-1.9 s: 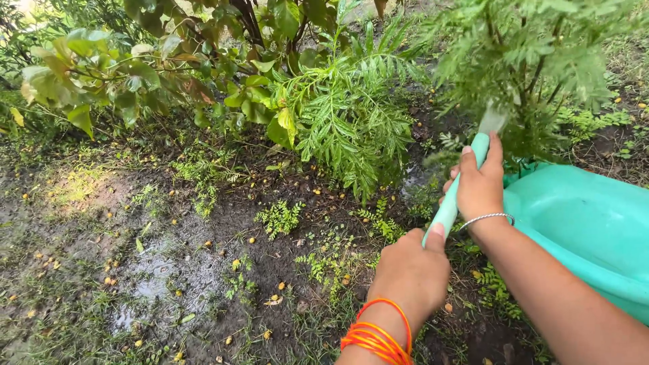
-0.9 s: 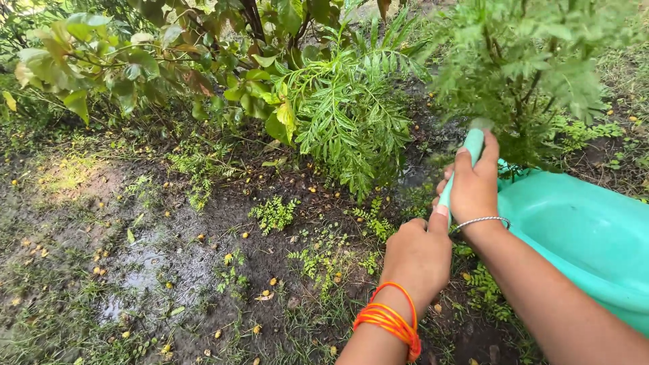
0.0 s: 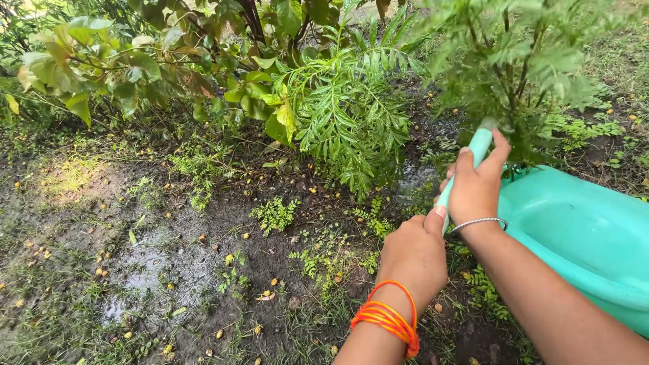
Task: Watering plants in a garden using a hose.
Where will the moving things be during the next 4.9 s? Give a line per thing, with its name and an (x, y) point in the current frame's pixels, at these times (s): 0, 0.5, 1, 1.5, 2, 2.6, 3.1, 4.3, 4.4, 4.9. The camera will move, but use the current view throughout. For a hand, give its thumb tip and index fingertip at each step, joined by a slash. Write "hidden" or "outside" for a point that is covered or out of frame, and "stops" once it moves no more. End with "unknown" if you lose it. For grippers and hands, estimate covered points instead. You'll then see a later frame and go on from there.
mint green garden hose: (450, 187) (450, 189) (448, 188) (447, 189) (446, 190) (443, 193) (436, 220) (435, 239) (435, 233) (441, 206)
left hand: (435, 208)/(433, 236) (436, 207)/(433, 234) (433, 207)/(432, 236) (434, 207)/(431, 235) (432, 208)/(431, 236) (431, 210)/(429, 237) (430, 229)/(426, 265) (433, 233)/(422, 282) (431, 232)/(422, 278) (433, 219)/(427, 255)
right hand: (464, 151)/(489, 130) (463, 150)/(489, 129) (460, 153)/(484, 133) (459, 152)/(484, 132) (457, 154)/(483, 134) (455, 156)/(479, 137) (445, 191)/(464, 182) (463, 206)/(493, 207) (459, 202)/(485, 201) (455, 169)/(476, 153)

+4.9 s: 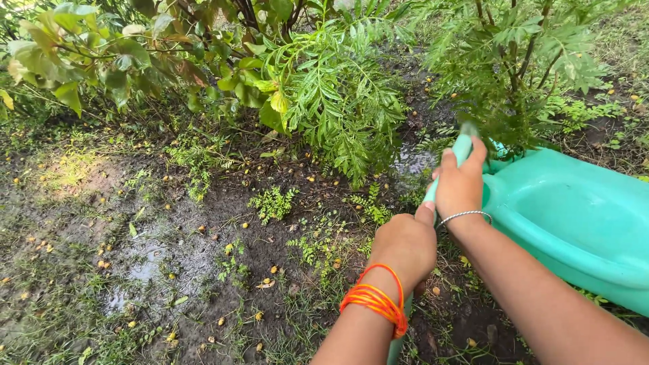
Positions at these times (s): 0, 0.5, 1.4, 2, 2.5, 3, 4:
mint green garden hose: (434, 191) (440, 173) (441, 170) (438, 173) (431, 177) (437, 173) (434, 177)
left hand: (426, 202)/(421, 239) (424, 190)/(417, 209) (430, 187)/(421, 214) (432, 193)/(424, 224) stops
right hand: (448, 154)/(469, 138) (465, 122)/(499, 98) (459, 123)/(488, 101) (455, 130)/(476, 112) (444, 129)/(461, 110) (452, 129)/(468, 113) (457, 131)/(478, 118)

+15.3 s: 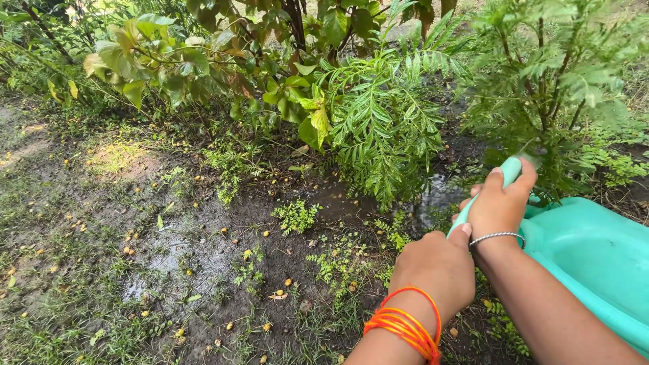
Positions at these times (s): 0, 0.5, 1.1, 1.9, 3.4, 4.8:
mint green garden hose: (463, 215) (464, 215) (464, 216) (463, 216) (450, 202) (458, 203)
left hand: (462, 227)/(449, 260) (463, 226)/(449, 259) (463, 228)/(448, 259) (461, 228)/(448, 260) (451, 225)/(438, 251) (457, 225)/(441, 250)
right hand: (496, 171)/(514, 159) (498, 170)/(515, 158) (498, 171)/(514, 159) (497, 170)/(515, 159) (463, 159)/(481, 142) (483, 158)/(495, 146)

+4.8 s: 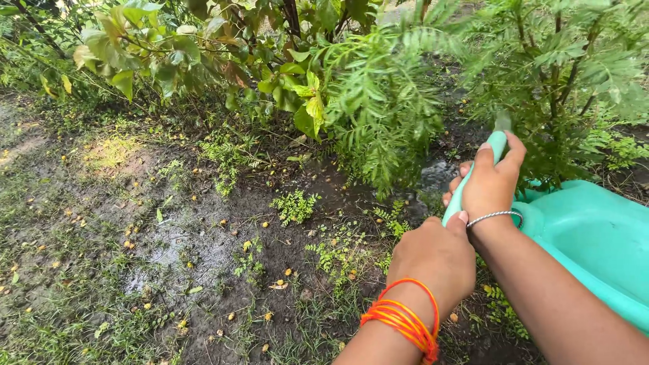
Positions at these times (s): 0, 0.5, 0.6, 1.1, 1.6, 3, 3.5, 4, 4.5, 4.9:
mint green garden hose: (459, 193) (459, 195) (458, 195) (458, 193) (446, 190) (388, 158) (324, 139) (350, 164) (328, 155) (312, 135)
right hand: (484, 146)/(496, 133) (492, 148)/(505, 136) (492, 148)/(505, 136) (492, 148)/(507, 135) (456, 143)/(461, 128) (422, 118)/(418, 118) (362, 132)/(350, 118) (329, 113)/(329, 103) (311, 117)/(309, 110) (305, 99)/(302, 82)

